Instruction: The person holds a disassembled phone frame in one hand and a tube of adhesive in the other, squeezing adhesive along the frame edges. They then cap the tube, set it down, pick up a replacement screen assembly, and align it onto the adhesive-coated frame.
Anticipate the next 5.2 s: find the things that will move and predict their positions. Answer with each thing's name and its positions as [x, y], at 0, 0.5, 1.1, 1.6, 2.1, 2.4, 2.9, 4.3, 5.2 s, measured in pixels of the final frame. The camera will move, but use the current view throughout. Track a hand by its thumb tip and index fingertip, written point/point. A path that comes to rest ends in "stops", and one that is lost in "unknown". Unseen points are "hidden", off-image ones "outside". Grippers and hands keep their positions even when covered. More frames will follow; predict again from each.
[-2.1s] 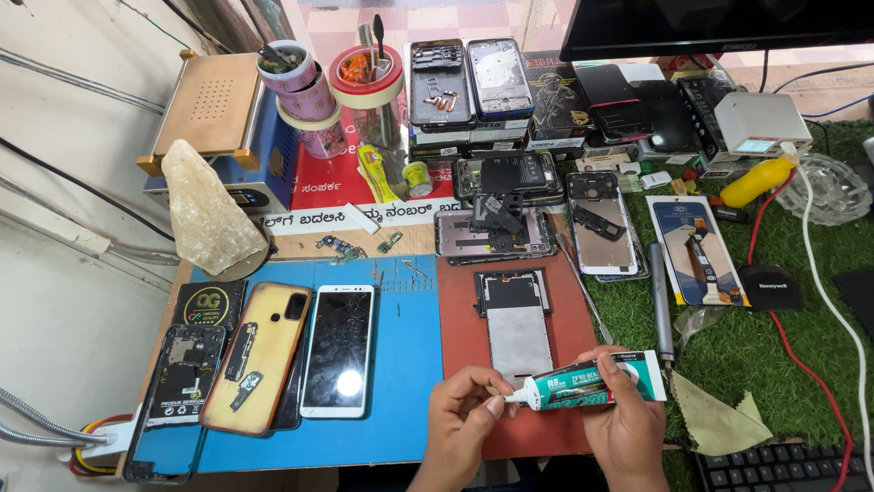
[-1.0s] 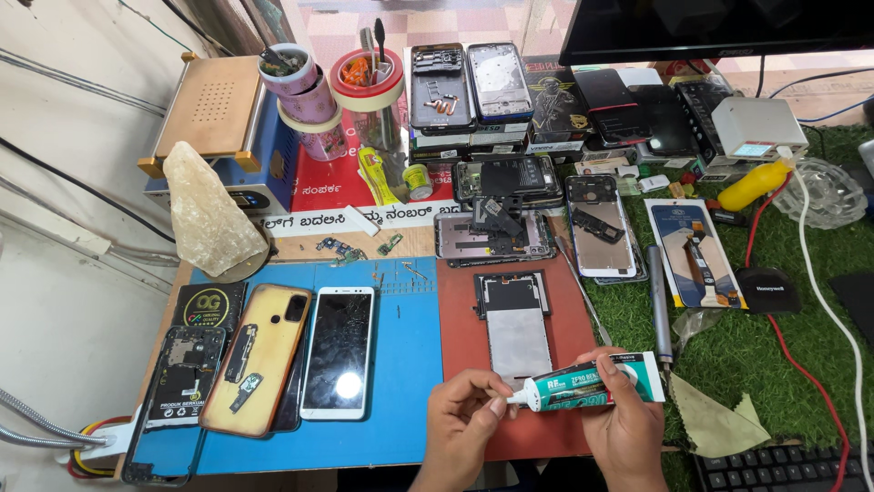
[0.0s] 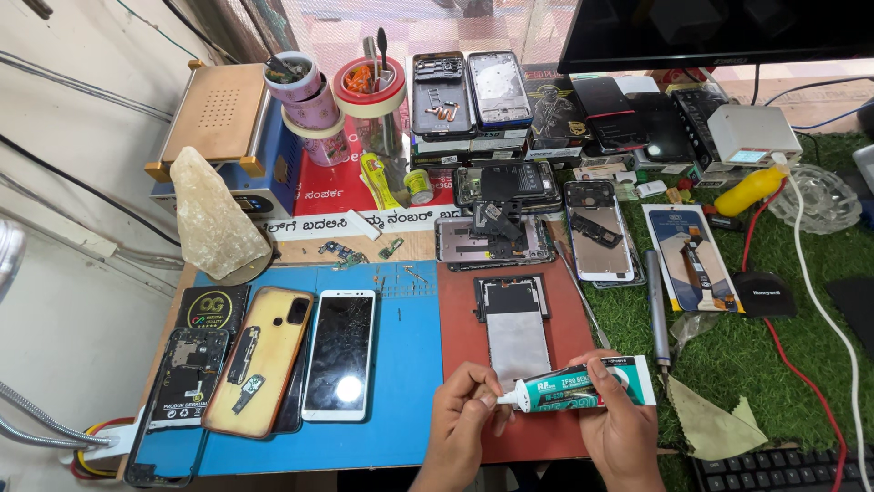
green and white adhesive tube: [583, 387] [594, 379] [589, 380] [582, 378] [585, 383] [587, 387] [583, 385] [543, 366] [304, 200]
left hand: [485, 396]/[498, 394] [495, 391]/[497, 381] [498, 386]/[493, 380] [490, 379]/[485, 373] [490, 382]/[485, 373] [490, 385]/[483, 375] [489, 383]/[484, 375] [458, 359]/[462, 355] [280, 215]/[275, 218]
right hand: [603, 365]/[588, 360] [621, 358]/[602, 354] [615, 361]/[600, 352] [611, 360]/[594, 352] [611, 366]/[593, 360] [614, 372]/[592, 365] [610, 370]/[591, 364] [658, 385]/[603, 346] [612, 362]/[578, 348]

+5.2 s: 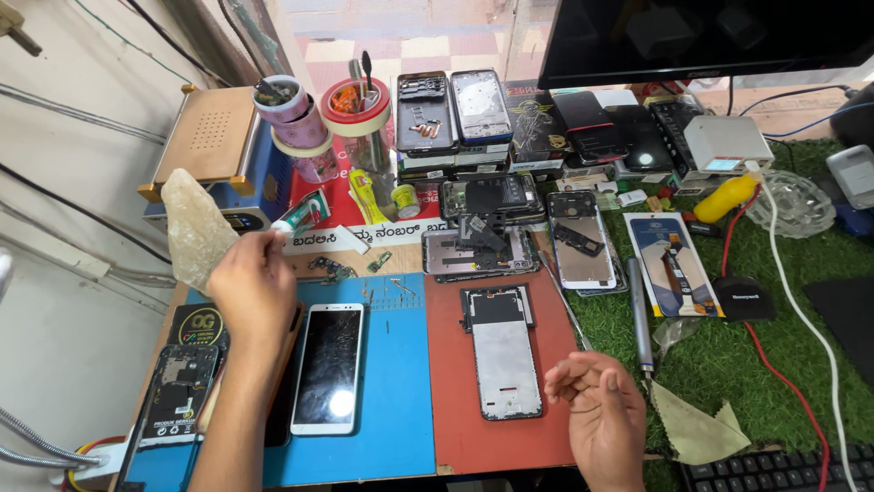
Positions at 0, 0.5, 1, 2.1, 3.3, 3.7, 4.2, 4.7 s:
green and white adhesive tube: [300, 217] [511, 359] [539, 421] [513, 430] hidden hidden hidden hidden
blue-backed replacement phone screen: [672, 265] [672, 265] [672, 265] [662, 267] [672, 226] [711, 190] [703, 199] [703, 191]
left hand: [277, 233]/[273, 236] [422, 393]/[423, 393] [497, 470]/[482, 424] [506, 461]/[499, 408] [511, 428]/[520, 432] [529, 425]/[539, 425] [540, 417]/[553, 411] [545, 413]/[561, 399]
right hand: [612, 372]/[577, 359] [555, 445]/[530, 368] [526, 430]/[516, 414] [668, 305]/[693, 280] [658, 265]/[723, 231] [697, 233]/[766, 201] [683, 243]/[751, 223] [671, 244]/[749, 222]

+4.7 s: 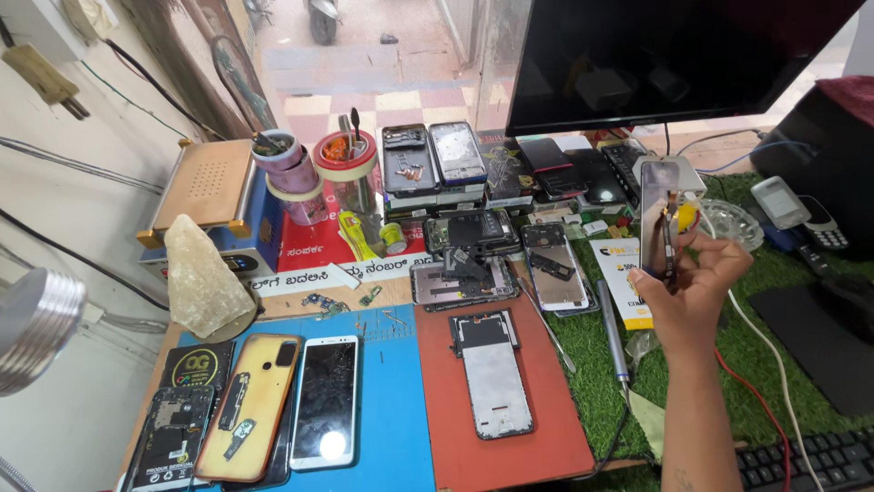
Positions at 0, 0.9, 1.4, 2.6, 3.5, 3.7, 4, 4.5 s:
green and white adhesive tube: hidden [445, 385] [420, 383] [381, 378] [405, 413] [408, 415] [411, 417] [434, 418]
blue-backed replacement phone screen: [660, 223] [500, 358] [450, 332] [406, 332] [460, 377] [464, 380] [468, 382] [497, 383]
small white tube cap: hidden [504, 451] hidden [543, 362] hidden hidden hidden [545, 366]
left hand: [534, 449]/[549, 434] [479, 392]/[501, 374] [413, 367]/[467, 336] [376, 365]/[419, 336] [407, 397]/[459, 387] [412, 402]/[463, 391] [420, 405]/[466, 388] [445, 416]/[487, 386]
right hand: [637, 273]/[703, 249] [513, 422]/[535, 361] [497, 407]/[488, 423] [540, 368]/[547, 355] [696, 370]/[580, 322] [708, 370]/[593, 303] [698, 366]/[581, 327] [476, 453]/[474, 416]

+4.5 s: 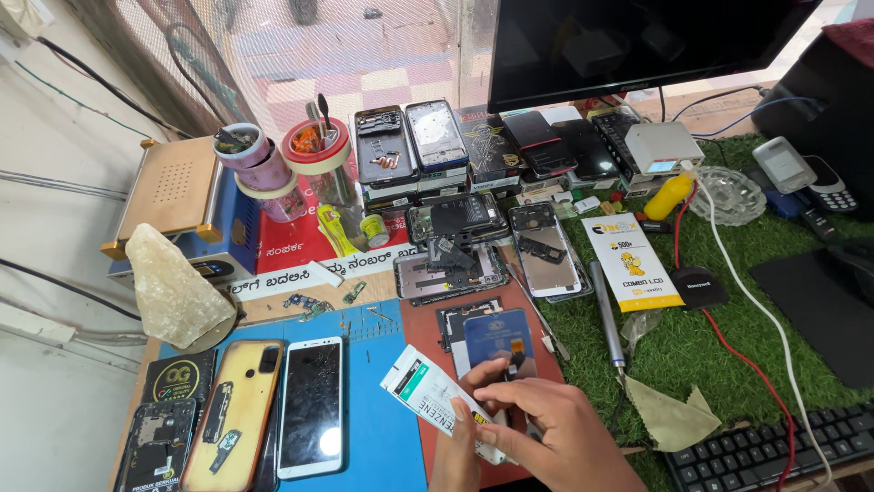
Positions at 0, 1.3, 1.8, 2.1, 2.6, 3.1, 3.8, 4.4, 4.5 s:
green and white adhesive tube: [440, 400] [628, 361] [629, 356] [633, 360] [635, 363] [634, 363] [635, 365] stops
blue-backed replacement phone screen: [501, 362] [507, 421] [510, 416] [509, 414] [509, 414] [510, 412] stops
left hand: [450, 397]/[492, 365] [513, 435]/[480, 375] [517, 432]/[484, 374] stops
right hand: [483, 432]/[479, 396] [638, 360]/[618, 340] [637, 357]/[624, 338] [640, 361]/[628, 342] [639, 361]/[628, 342] [635, 362]/[626, 345] [636, 364]/[627, 344] [626, 368]/[615, 347] [625, 370]/[614, 348]

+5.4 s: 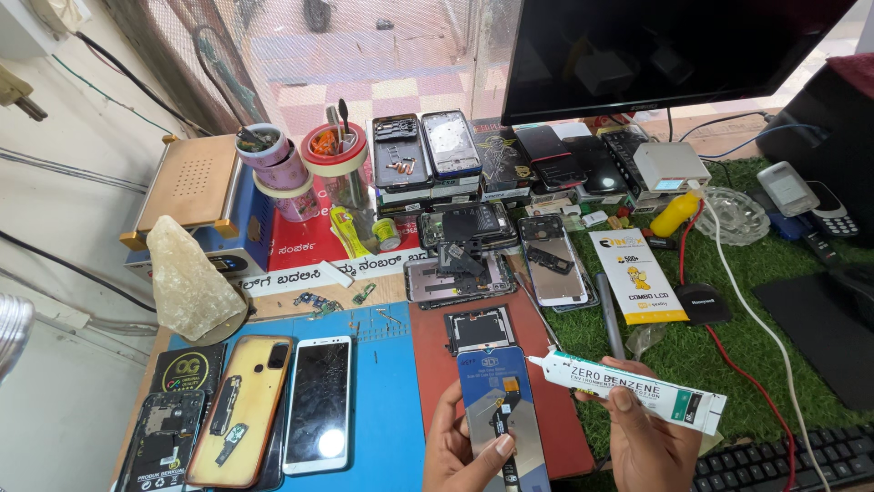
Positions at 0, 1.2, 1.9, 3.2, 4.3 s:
green and white adhesive tube: [631, 391] [626, 404] [623, 417] [575, 442] [609, 459]
blue-backed replacement phone screen: [501, 417] [498, 417] [497, 415] [468, 376] [458, 365]
left hand: [508, 435]/[478, 374] [501, 435]/[474, 376] [500, 431]/[471, 372] [475, 382]/[434, 329] [464, 369]/[425, 327]
right hand: [625, 389]/[615, 369] [613, 404]/[609, 378] [611, 416]/[610, 390] [579, 450]/[582, 422] [599, 454]/[600, 426]

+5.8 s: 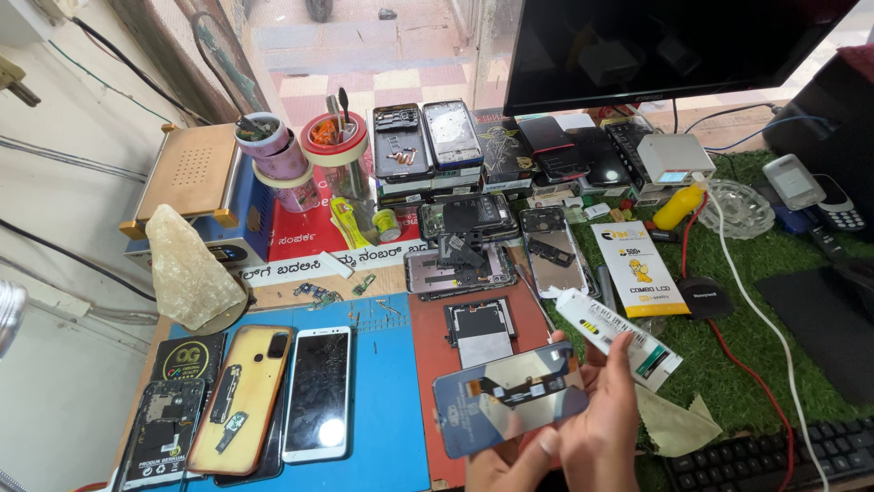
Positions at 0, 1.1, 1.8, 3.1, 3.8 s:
green and white adhesive tube: [617, 338] [576, 306] [587, 348] [579, 344] [578, 349]
blue-backed replacement phone screen: [511, 398] [530, 426] [483, 408] stops
left hand: [544, 434]/[535, 387] [514, 432]/[516, 395] [482, 399]/[468, 367] stops
right hand: [629, 340]/[588, 331] [595, 302]/[559, 301] [598, 346]/[582, 338] [584, 341]/[569, 336] [585, 348]/[575, 343]

